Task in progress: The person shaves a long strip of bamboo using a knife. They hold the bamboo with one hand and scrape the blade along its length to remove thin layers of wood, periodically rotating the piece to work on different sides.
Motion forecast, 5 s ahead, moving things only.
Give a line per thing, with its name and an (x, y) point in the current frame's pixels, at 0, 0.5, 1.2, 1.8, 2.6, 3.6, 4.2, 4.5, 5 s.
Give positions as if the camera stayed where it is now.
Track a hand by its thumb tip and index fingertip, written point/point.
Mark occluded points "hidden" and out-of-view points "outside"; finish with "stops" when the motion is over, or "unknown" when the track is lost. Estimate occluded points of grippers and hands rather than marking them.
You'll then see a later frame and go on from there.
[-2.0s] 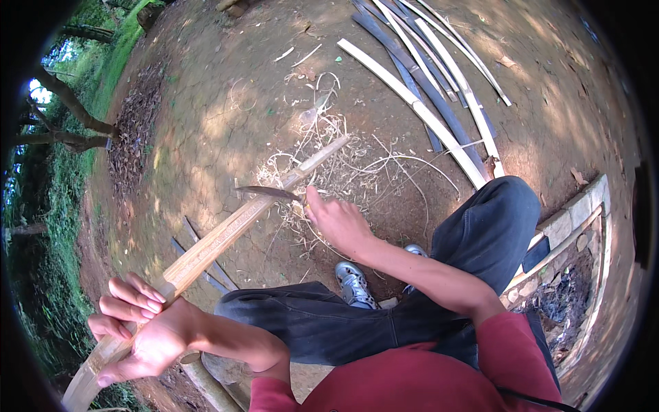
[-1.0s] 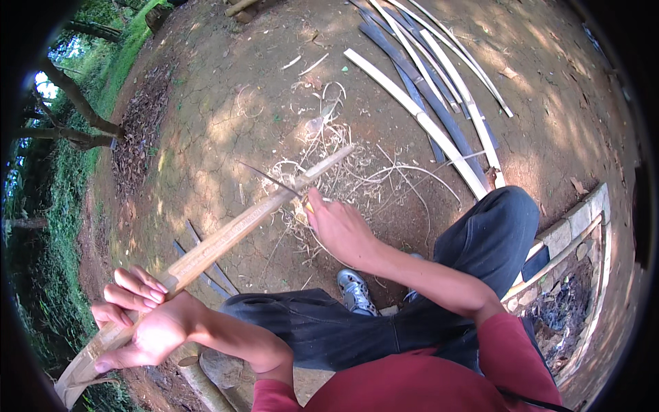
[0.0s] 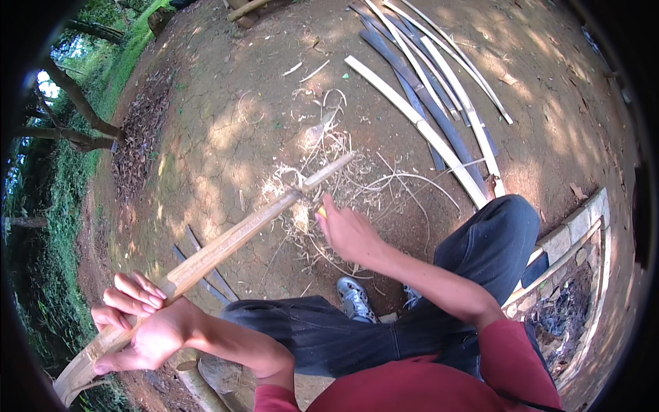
long bamboo strip: (214, 252) (219, 255) (226, 254) (235, 241) (229, 236) (230, 240) (231, 250) (227, 253) (224, 248)
knife with yellow handle: (308, 200) (340, 186) (308, 204) (313, 206) (312, 212) (278, 232) (311, 212) (280, 225) (313, 209)
left hand: (101, 374)/(122, 321) (111, 387)/(136, 330) (133, 378)/(105, 266) (114, 280)/(154, 283) (111, 275)/(150, 284) (111, 282)/(149, 296) (120, 291)/(157, 303) (119, 294)/(156, 305) (117, 287)/(150, 298)
right hand: (321, 216)/(329, 214) (349, 200)/(357, 199) (318, 231)/(327, 222) (335, 227)/(339, 213) (326, 232)/(331, 222) (299, 253)/(306, 240) (325, 229)/(330, 222) (300, 248)/(306, 234) (325, 231)/(329, 217)

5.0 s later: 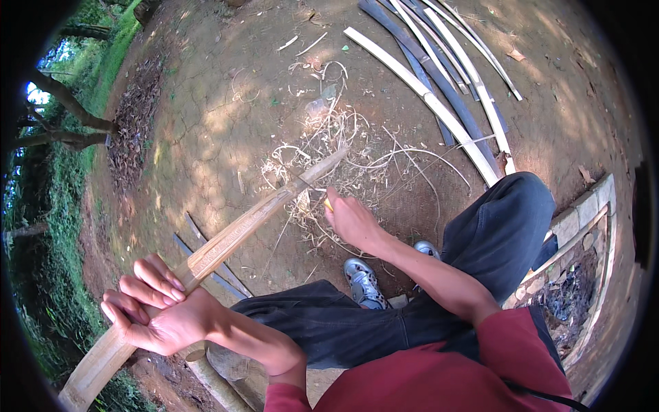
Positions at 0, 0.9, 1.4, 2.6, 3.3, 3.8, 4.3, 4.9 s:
long bamboo strip: (217, 249) (209, 258) (206, 252) (212, 269) (206, 273) (202, 280) (204, 274) (209, 277)
knife with yellow handle: (315, 191) (289, 215) (299, 209) (279, 229) (301, 211) (308, 200) (297, 212) (312, 199)
left hand: (105, 308)/(142, 316) (89, 317)/(128, 329) (87, 309)/(125, 325) (102, 327)/(141, 340) (105, 325)/(139, 333) (107, 330)/(143, 338) (104, 324)/(138, 333) (108, 329)/(143, 337)
right hand: (329, 215)/(332, 199) (311, 237)/(318, 227) (314, 229)/(320, 220) (311, 242)/(313, 231) (313, 224)/(321, 216) (319, 217)/(327, 210) (312, 223)/(320, 218) (324, 211)/(331, 203)

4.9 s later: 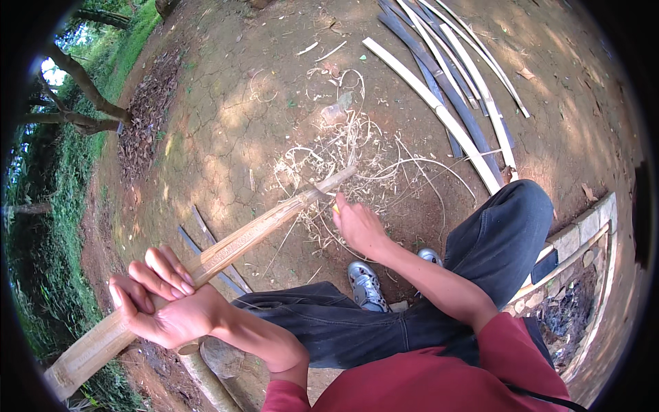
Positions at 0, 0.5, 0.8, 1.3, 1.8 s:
left hand: (111, 292)/(148, 306) (112, 292)/(146, 305) (115, 295)/(151, 310) (110, 295)/(150, 313) (118, 301)/(159, 318)

